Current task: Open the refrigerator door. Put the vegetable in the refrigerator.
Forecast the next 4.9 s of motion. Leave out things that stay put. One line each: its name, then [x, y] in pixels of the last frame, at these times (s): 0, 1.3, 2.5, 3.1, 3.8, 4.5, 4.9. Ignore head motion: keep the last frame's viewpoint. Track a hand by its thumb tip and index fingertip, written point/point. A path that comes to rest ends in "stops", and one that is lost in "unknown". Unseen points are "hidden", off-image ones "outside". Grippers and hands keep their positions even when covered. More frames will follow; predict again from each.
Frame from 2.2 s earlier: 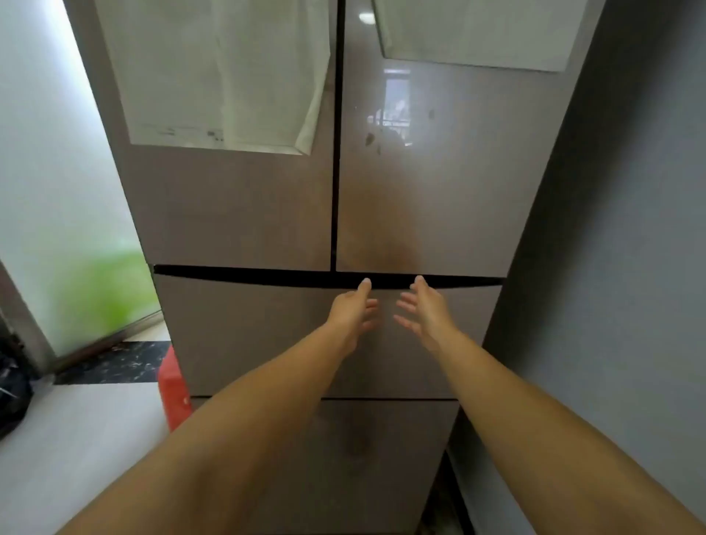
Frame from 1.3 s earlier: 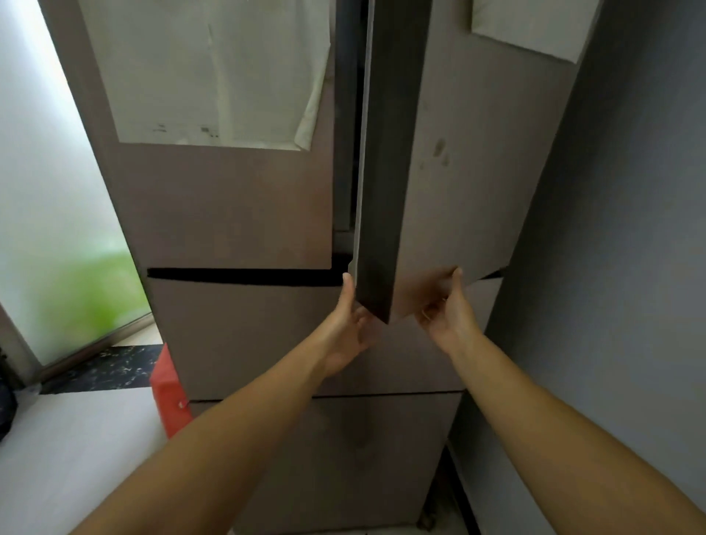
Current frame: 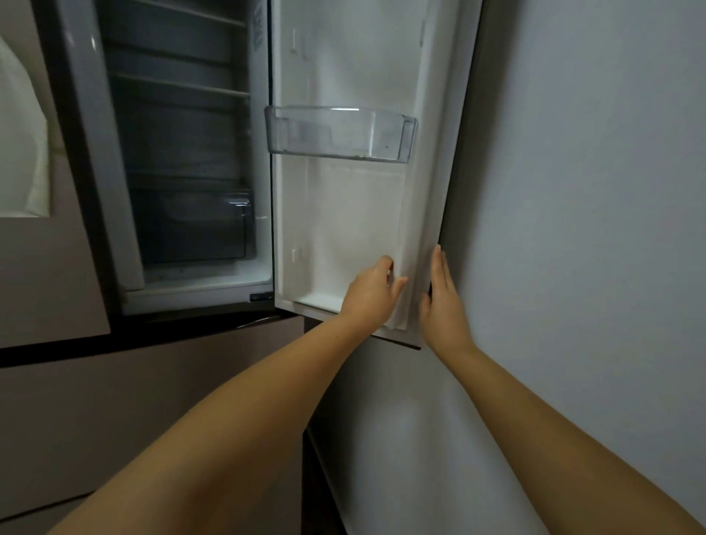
right-hinged refrigerator door: [362, 154] [276, 234] hidden hidden hidden hidden hidden
left-hinged refrigerator door: [39, 193] outside outside outside outside outside hidden
left hand: [404, 273]/[391, 275] [4, 323]/[63, 327] unknown
right hand: [428, 293]/[440, 245] [64, 243]/[95, 220] outside outside outside unknown

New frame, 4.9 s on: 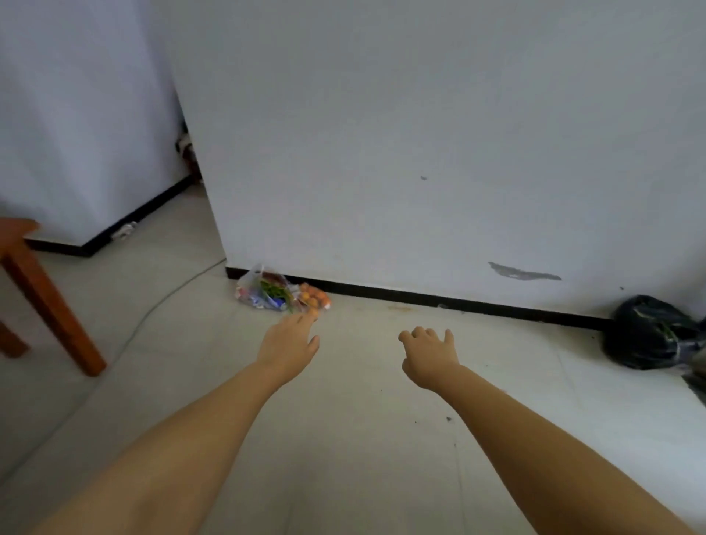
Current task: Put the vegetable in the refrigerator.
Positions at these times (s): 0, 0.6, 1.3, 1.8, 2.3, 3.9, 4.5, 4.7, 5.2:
bunch of leafy cilantro: [271, 290] [271, 290] [271, 290] [271, 290] [271, 290] [270, 295] [258, 296] [251, 297] [245, 281]
plastic bag of soda cans: [265, 291] [265, 291] [265, 291] [265, 291] [260, 288] [257, 274] stops
left hand: [317, 334]/[315, 312] [267, 258]/[267, 250] [233, 224]/[237, 224] [263, 251]/[267, 250] [257, 284]/[251, 287] [269, 283]/[269, 287] [261, 290]/[265, 290] [262, 288]/[260, 288] [258, 275]/[256, 277]
right hand: [413, 357]/[404, 337] [335, 265]/[332, 259] [272, 230]/[272, 225] [277, 253]/[278, 253] [279, 284]/[274, 280] [268, 289]/[270, 291] [263, 286]/[262, 287] [267, 284]/[267, 289] [271, 279]/[268, 279]

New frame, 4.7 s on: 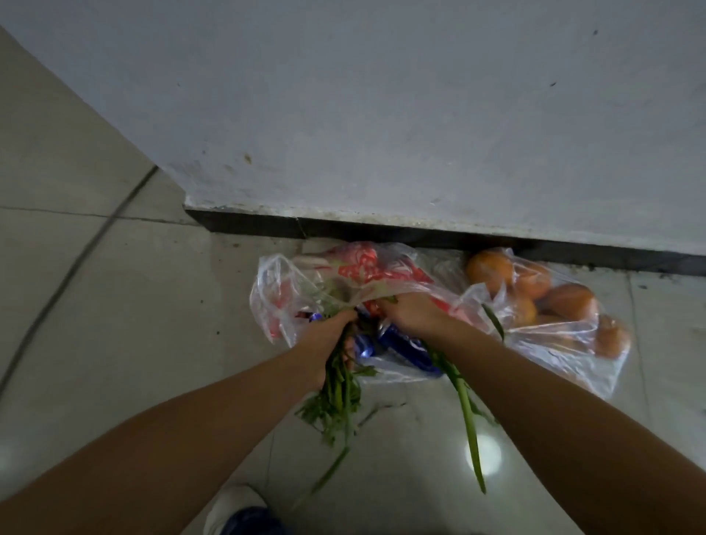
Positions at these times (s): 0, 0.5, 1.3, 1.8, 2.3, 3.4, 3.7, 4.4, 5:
thick green onion stalk: [450, 373] outside hidden hidden hidden hidden hidden hidden hidden
bunch of leafy cilantro: [334, 388] outside hidden hidden hidden hidden hidden hidden hidden
left hand: [360, 317]/[356, 333] [410, 427]/[407, 456] unknown
right hand: [373, 292]/[368, 300] [483, 414]/[481, 436] unknown

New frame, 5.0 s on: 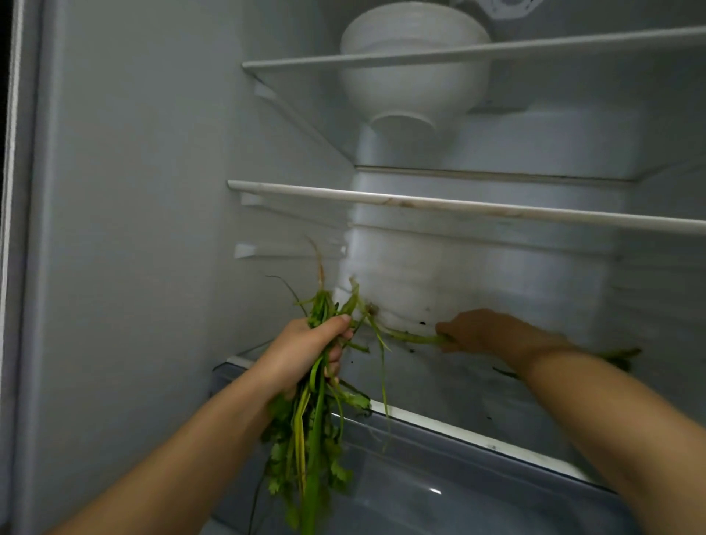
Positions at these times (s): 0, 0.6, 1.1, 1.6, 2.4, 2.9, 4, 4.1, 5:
thick green onion stalk: [474, 340] [538, 484] stops
bunch of leafy cilantro: [312, 397] [328, 388] [445, 444] [476, 488] [504, 524] [461, 494] [430, 481] [425, 478] [404, 458]
thin green onion stalk: hidden hidden hidden hidden outside [511, 530] [476, 485] [481, 483] [456, 490]
left hand: [347, 316]/[351, 337] [389, 304]/[389, 329] [496, 397]/[492, 382] [389, 342]/[425, 372] [284, 251]/[300, 246] [472, 360]/[461, 386] [428, 338]/[438, 352] [400, 332]/[410, 353] [406, 325]/[412, 342]
right hand: [436, 349]/[444, 335] [386, 258]/[363, 342] [440, 326]/[431, 330] [461, 349]/[451, 346] [447, 381]/[419, 377] [437, 368]/[449, 358] [435, 365]/[437, 350] [450, 362]/[446, 349] [432, 359]/[436, 351]

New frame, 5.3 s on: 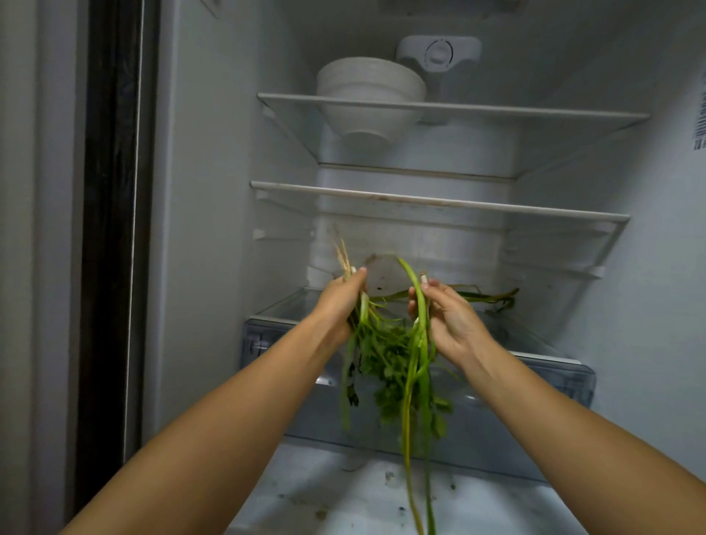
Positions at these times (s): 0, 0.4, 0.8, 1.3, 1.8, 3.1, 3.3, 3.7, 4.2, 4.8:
bunch of leafy cilantro: [381, 347] [388, 360] [385, 358] [383, 335] [323, 347] [460, 277] [433, 257] [420, 250] [389, 301] [405, 297]
thin green onion stalk: [420, 353] [416, 382] [400, 358] [397, 332] [515, 347] [498, 308] [501, 275] hidden hidden hidden
left hand: [364, 270]/[368, 285] [395, 277]/[394, 286] [400, 282]/[405, 286] [350, 266]/[358, 272] [311, 254]/[316, 265] [397, 277]/[396, 232] [405, 267]/[408, 245] [395, 252]/[396, 248] [359, 300]/[359, 289] [361, 272]/[358, 258]
right hand: [418, 285]/[425, 282] [402, 300]/[407, 290] [397, 297]/[400, 287] [445, 277]/[446, 276] [472, 269]/[468, 259] [427, 282]/[426, 276] [425, 261]/[411, 254] [431, 242]/[421, 233] [403, 308]/[387, 282] [432, 263]/[435, 265]

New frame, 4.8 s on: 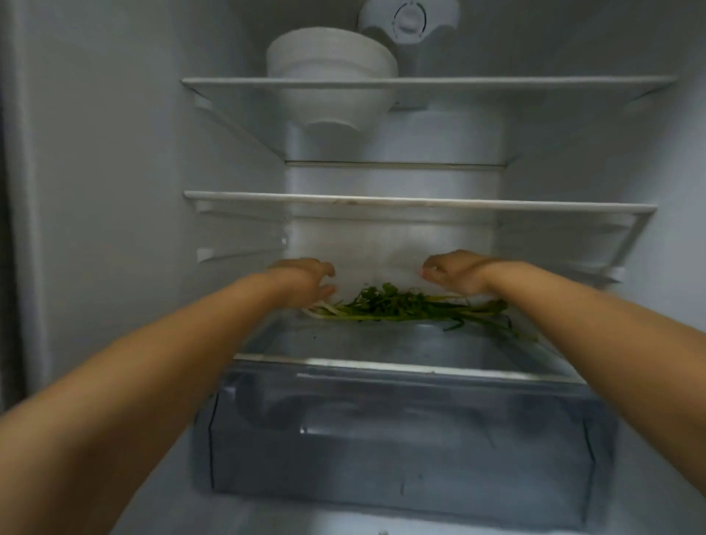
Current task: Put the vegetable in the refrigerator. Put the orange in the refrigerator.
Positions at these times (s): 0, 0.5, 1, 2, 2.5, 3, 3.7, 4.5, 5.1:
left hand: [337, 285]/[335, 267] [330, 387]/[328, 361] unknown
right hand: [419, 269]/[422, 270] [423, 394]/[422, 360] unknown

